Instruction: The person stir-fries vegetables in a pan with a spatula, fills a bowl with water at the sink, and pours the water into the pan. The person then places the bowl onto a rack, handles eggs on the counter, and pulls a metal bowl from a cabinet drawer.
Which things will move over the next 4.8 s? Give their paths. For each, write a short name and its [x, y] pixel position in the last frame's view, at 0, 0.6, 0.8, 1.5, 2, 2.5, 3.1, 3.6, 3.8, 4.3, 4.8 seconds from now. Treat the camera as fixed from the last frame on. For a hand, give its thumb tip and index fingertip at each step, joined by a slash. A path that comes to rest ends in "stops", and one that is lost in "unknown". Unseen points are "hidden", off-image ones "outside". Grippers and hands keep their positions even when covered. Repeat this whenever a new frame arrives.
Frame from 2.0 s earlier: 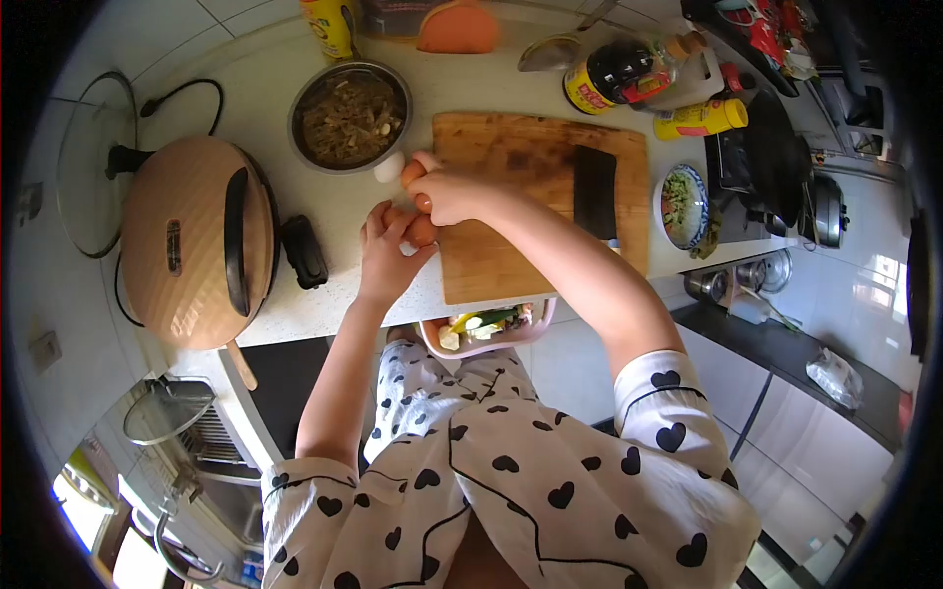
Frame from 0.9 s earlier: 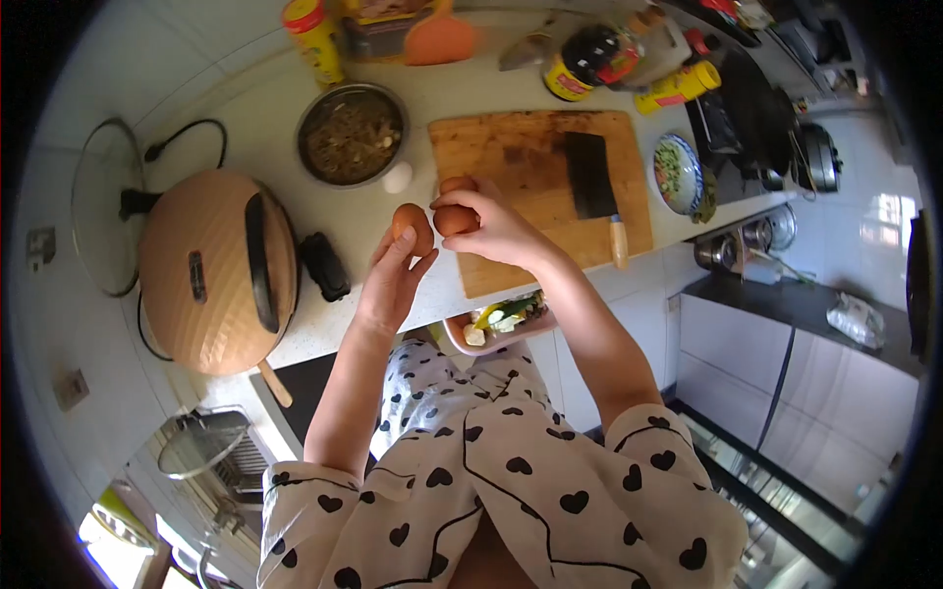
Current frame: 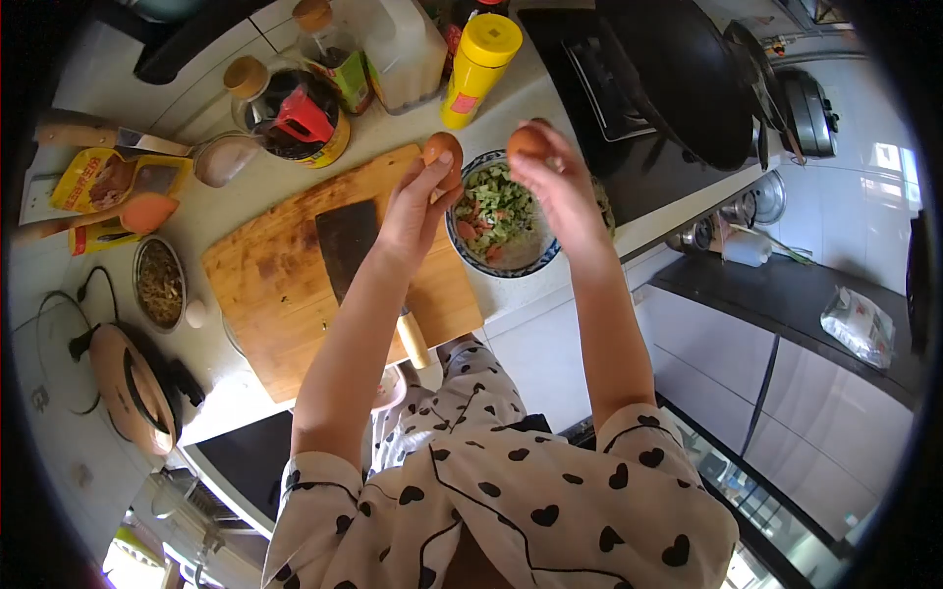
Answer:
pair of brown eggs: [442, 155] [488, 146] [489, 152] [492, 165] [476, 166] stops
white egg: [196, 312] [196, 312] [196, 312] [196, 312] [196, 312] [196, 312] [201, 319] [260, 288] [348, 236] [506, 137] [497, 137]
left hand: [438, 157]/[444, 151] [504, 150]/[493, 153] [503, 166]/[481, 148] [490, 158]/[488, 136] [412, 191]/[414, 169] [193, 349]/[190, 332] [195, 336]/[192, 322] [258, 311]/[244, 284] [342, 260]/[327, 230] [505, 151]/[493, 131] [497, 152]/[488, 136]
right hand: [513, 162]/[523, 128] [520, 141]/[524, 117] [516, 156]/[513, 129] [529, 150]/[512, 135] [424, 208]/[420, 166] [205, 341]/[195, 315] [205, 324]/[203, 299] [254, 305]/[258, 273] [342, 249]/[355, 216] [513, 142]/[517, 124] [513, 143]/[510, 125]

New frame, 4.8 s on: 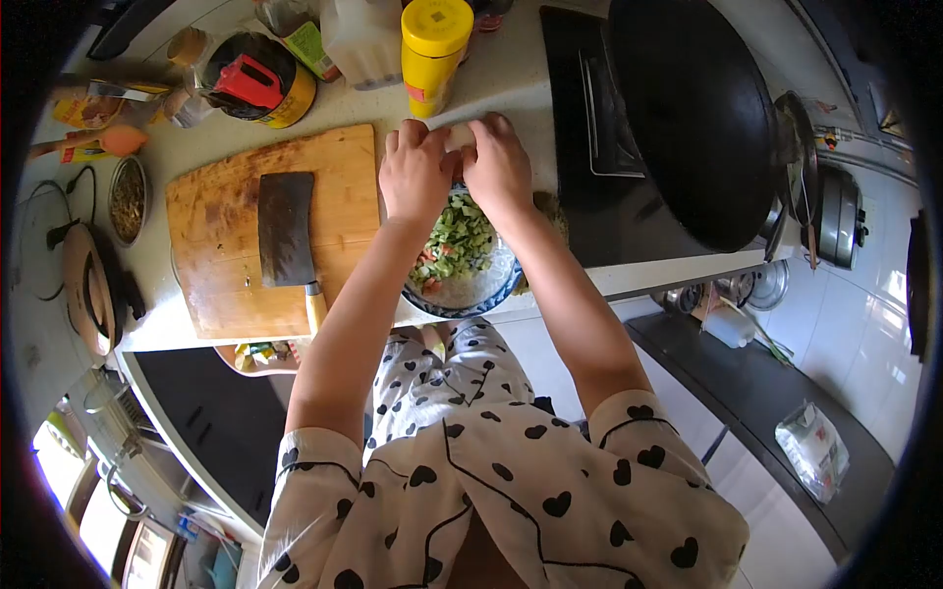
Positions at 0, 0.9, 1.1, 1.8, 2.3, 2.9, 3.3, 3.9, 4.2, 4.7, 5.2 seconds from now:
cabinet drawer with wire dish rack: hidden [620, 321] [620, 321] [660, 292] [651, 300] [642, 328] [640, 339] [646, 360] stops
left hand: [449, 154]/[445, 134] [475, 291]/[469, 254] [512, 328]/[515, 294] [636, 309]/[643, 293] [631, 307]/[637, 291] [634, 340]/[632, 316] [634, 354]/[632, 335] [660, 343]/[655, 326] [654, 330]/[648, 315] [643, 338]/[637, 323] [642, 351]/[637, 337]
right hand: [471, 148]/[474, 128] [495, 288]/[498, 263] [539, 308]/[545, 287] [655, 292]/[651, 283] [652, 299]/[647, 290] [647, 333]/[647, 317] [638, 347]/[639, 333] [668, 339]/[667, 322] [660, 331]/[658, 317] [651, 337]/[649, 325] [647, 351]/[645, 337]

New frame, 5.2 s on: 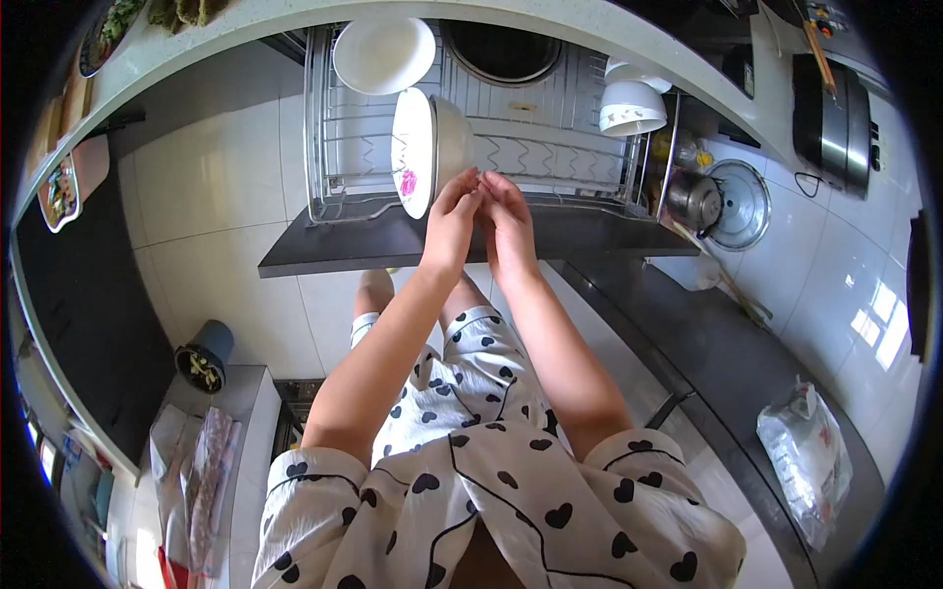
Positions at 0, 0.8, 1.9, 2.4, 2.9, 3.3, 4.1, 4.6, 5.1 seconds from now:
stainless steel bowl: [501, 52] [501, 52] [503, 48] [499, 45] [494, 43] [487, 40] [489, 34] [495, 58] [519, 129]
left hand: [475, 191]/[475, 174] [505, 102]/[491, 84] [495, 71]/[492, 58] [499, 80]/[491, 65] [490, 79]/[479, 64] [491, 75]/[487, 61] [489, 80]/[478, 65] [494, 78]/[458, 80] [506, 188]/[473, 146]
right hand: [488, 194]/[488, 172] [531, 97]/[529, 80] [523, 77]/[507, 69] [534, 73]/[506, 74] [525, 64]/[497, 69] [529, 65]/[499, 70] [530, 61]/[516, 72] [532, 105]/[522, 104] [552, 190]/[536, 183]

